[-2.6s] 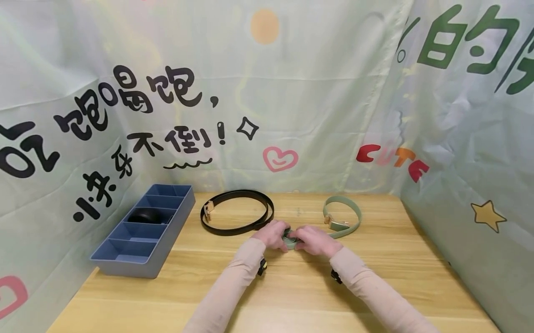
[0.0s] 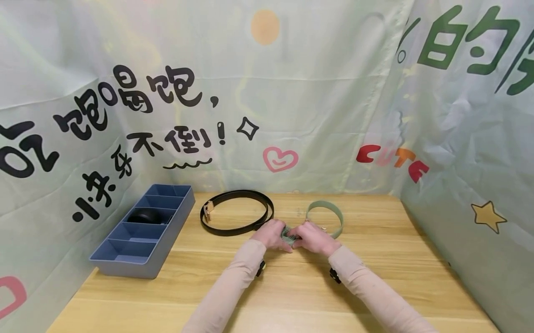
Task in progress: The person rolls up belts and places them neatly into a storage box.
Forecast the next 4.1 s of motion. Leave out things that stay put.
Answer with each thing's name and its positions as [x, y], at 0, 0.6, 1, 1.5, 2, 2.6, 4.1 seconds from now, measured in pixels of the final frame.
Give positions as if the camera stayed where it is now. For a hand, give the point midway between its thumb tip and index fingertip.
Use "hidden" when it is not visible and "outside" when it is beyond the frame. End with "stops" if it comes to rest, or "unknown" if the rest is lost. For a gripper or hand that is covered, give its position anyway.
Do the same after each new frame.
light green belt with gold buckle: [302, 233] [303, 231] [300, 231] [299, 232] [299, 232] [300, 230] [318, 249]
right hand: [294, 247] [295, 245] [295, 247] [294, 249] [294, 247] [302, 231] [330, 213]

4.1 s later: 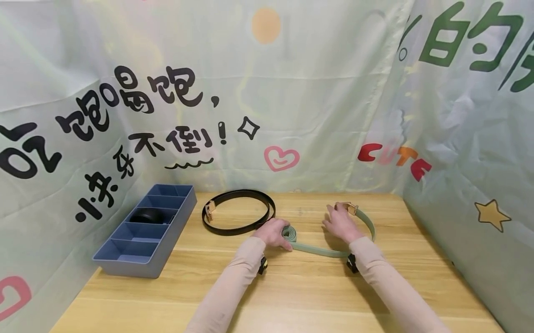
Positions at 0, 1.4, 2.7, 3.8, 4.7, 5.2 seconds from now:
light green belt with gold buckle: [320, 248] [307, 236] [297, 236] stops
right hand: [331, 212] [295, 243] [293, 244] [293, 245] [294, 244] [296, 242]

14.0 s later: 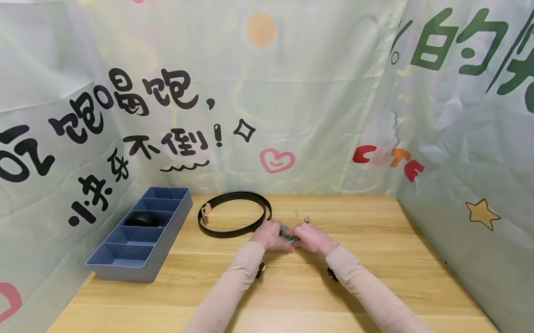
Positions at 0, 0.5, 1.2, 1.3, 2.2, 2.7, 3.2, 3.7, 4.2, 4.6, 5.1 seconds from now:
light green belt with gold buckle: [288, 235] [289, 235] [287, 233] [287, 233] [293, 231] [293, 223] [287, 219] [279, 219] [268, 217] [240, 216] [191, 211]
left hand: [293, 242] [293, 241] [292, 240] [292, 238] [295, 230] [296, 224] [295, 213] [286, 218] [276, 220] [247, 214] [199, 210]
right hand: [291, 243] [291, 244] [291, 240] [293, 237] [299, 226] [294, 223] [292, 224] [284, 223] [271, 221] [268, 233] [247, 251]

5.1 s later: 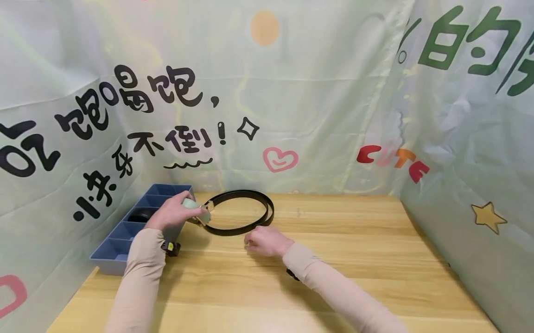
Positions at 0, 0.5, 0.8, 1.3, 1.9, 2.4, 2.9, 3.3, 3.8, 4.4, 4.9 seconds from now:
light green belt with gold buckle: [194, 209] [160, 212] [145, 220] [158, 222] [147, 229] [149, 228] [137, 229] stops
left hand: [202, 208] [167, 209] [153, 216] [164, 218] [151, 226] [153, 225] [159, 217] [182, 215] [209, 220] [236, 235] [253, 232]
right hand: [249, 250] [233, 259] [219, 257] [179, 266] [164, 272] [163, 273] [167, 273] [197, 263] [243, 231] [267, 226] [276, 221]

